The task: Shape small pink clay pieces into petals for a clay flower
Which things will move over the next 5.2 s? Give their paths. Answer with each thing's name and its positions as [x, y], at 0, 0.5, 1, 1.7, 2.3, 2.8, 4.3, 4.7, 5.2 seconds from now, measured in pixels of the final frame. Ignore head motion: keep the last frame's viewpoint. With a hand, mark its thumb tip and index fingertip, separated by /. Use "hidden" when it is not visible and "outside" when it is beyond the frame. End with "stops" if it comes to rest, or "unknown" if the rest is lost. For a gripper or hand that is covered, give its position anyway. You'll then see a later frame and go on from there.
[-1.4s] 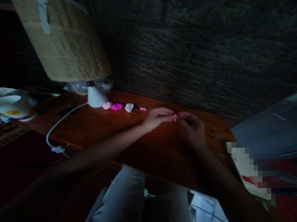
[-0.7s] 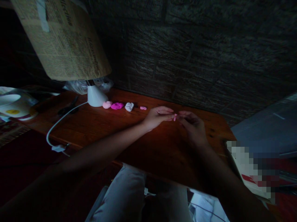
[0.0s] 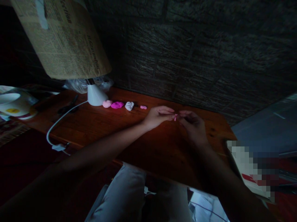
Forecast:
left hand: [177, 118]/[174, 113] [176, 116]/[174, 112] [175, 115]/[173, 111] [173, 112]/[171, 109] [175, 116]/[173, 110] [177, 118]/[176, 114] [177, 115]/[176, 115] stops

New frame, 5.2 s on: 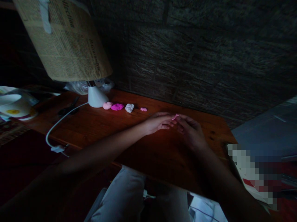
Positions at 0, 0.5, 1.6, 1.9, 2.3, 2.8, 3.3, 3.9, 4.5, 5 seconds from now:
thin pink clay petal piece: [176, 117] [172, 120] [170, 127] stops
small pink clay lump: [143, 109] hidden [176, 117] [177, 115] [176, 119] [175, 120] [177, 114] [173, 117] [171, 118] [170, 119]
left hand: [176, 117]/[175, 119] [157, 112]/[157, 108] [172, 122]/[173, 116] [172, 119]/[172, 116] [172, 122]/[172, 119] [173, 123]/[174, 122] [173, 115]/[171, 114] [172, 119]/[172, 115] [170, 124]/[171, 120] [169, 123]/[169, 124]
right hand: [176, 118]/[175, 116] [173, 121]/[172, 121] [175, 120]/[171, 118] [175, 119]/[172, 116] [176, 119]/[172, 120] [175, 123]/[171, 122] [178, 117]/[177, 116] [173, 122]/[168, 120] [174, 122]/[169, 121] [173, 123]/[168, 122]

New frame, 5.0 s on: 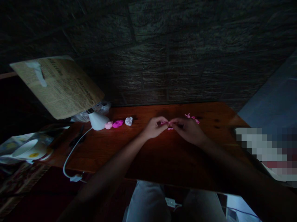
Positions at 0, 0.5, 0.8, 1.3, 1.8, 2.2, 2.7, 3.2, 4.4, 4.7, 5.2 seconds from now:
small pink clay lump: [165, 123] [167, 123] [167, 123] [167, 124] [161, 116] [164, 119] [163, 122] [161, 123] [151, 120] hidden hidden
left hand: [168, 125]/[169, 126] [169, 124]/[169, 125] [170, 123]/[168, 124] [168, 124]/[167, 127] [162, 116]/[162, 117] [165, 118]/[166, 119] [170, 123]/[168, 124] [168, 126]/[167, 127] [153, 121]/[154, 117] [160, 118]/[162, 116] [162, 119]/[164, 119]

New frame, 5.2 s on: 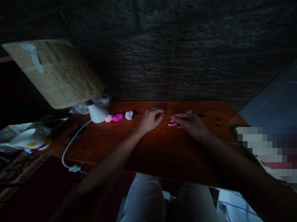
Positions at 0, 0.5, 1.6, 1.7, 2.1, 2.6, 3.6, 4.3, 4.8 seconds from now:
tiny pink clay bit: [175, 123] hidden hidden hidden hidden hidden hidden [172, 118] [171, 118]
left hand: [163, 114]/[165, 115] [163, 114]/[165, 116] [175, 122]/[175, 117] [175, 121]/[175, 119] [173, 120]/[175, 119] [173, 119]/[174, 118] [174, 119]/[174, 118] stops
right hand: [171, 118]/[170, 120] [172, 119]/[169, 116] [172, 114]/[170, 117] [172, 114]/[169, 116] [170, 115]/[168, 118] [172, 117]/[173, 114] [172, 117]/[172, 114] [172, 117]/[172, 118] [172, 116]/[170, 119]

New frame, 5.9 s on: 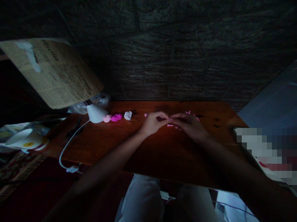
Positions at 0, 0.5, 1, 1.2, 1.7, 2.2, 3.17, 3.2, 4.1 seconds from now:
left hand: [171, 120]/[169, 121] [173, 123]/[171, 119] [173, 122]/[172, 118] [173, 123]/[172, 118] [174, 125]/[173, 118] [173, 123]/[172, 118] [173, 121]/[173, 118] [173, 121]/[173, 118] [173, 119]/[173, 115]

